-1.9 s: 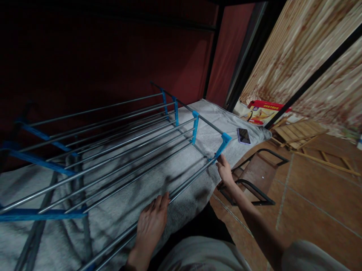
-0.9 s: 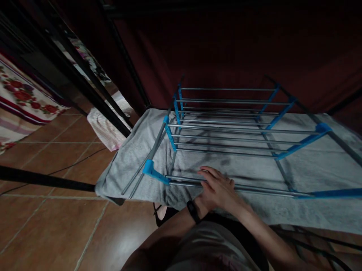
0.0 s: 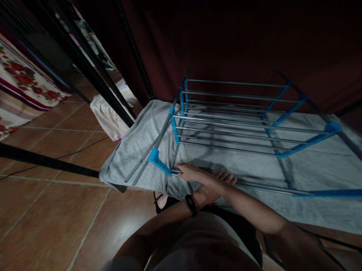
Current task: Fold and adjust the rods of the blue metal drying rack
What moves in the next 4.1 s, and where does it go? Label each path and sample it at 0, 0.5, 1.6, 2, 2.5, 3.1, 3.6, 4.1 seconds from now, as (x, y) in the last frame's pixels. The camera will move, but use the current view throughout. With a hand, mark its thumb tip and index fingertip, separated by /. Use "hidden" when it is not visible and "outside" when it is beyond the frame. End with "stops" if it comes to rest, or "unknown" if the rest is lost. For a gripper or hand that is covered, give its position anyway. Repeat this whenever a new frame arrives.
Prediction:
left hand: (225, 191)/(236, 187) (176, 186)/(181, 184) (168, 174)/(169, 167) (168, 175)/(169, 168) (169, 175)/(169, 170) (168, 176)/(169, 168) (171, 175)/(171, 168) unknown
right hand: (180, 174)/(175, 167) (176, 173)/(170, 169) (166, 174)/(169, 168) (168, 174)/(170, 171) (170, 173)/(169, 172) (170, 174)/(170, 174) (175, 178)/(175, 172) (258, 185)/(252, 180)

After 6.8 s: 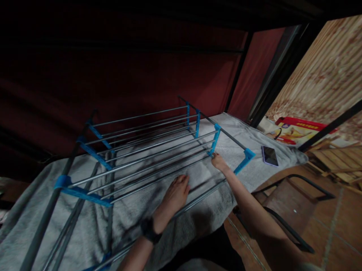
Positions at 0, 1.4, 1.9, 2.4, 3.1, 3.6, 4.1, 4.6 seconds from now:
metal rack with blue connectors: (156, 162) (160, 156) (162, 156) (164, 163) (164, 164) (165, 166) (166, 166) (168, 165)
left hand: (188, 186)/(189, 179) (188, 167)/(194, 163) (188, 167)/(194, 162) (184, 171)/(186, 167) outside (111, 209)/(111, 205) (114, 207)/(113, 204) (116, 208)/(117, 205)

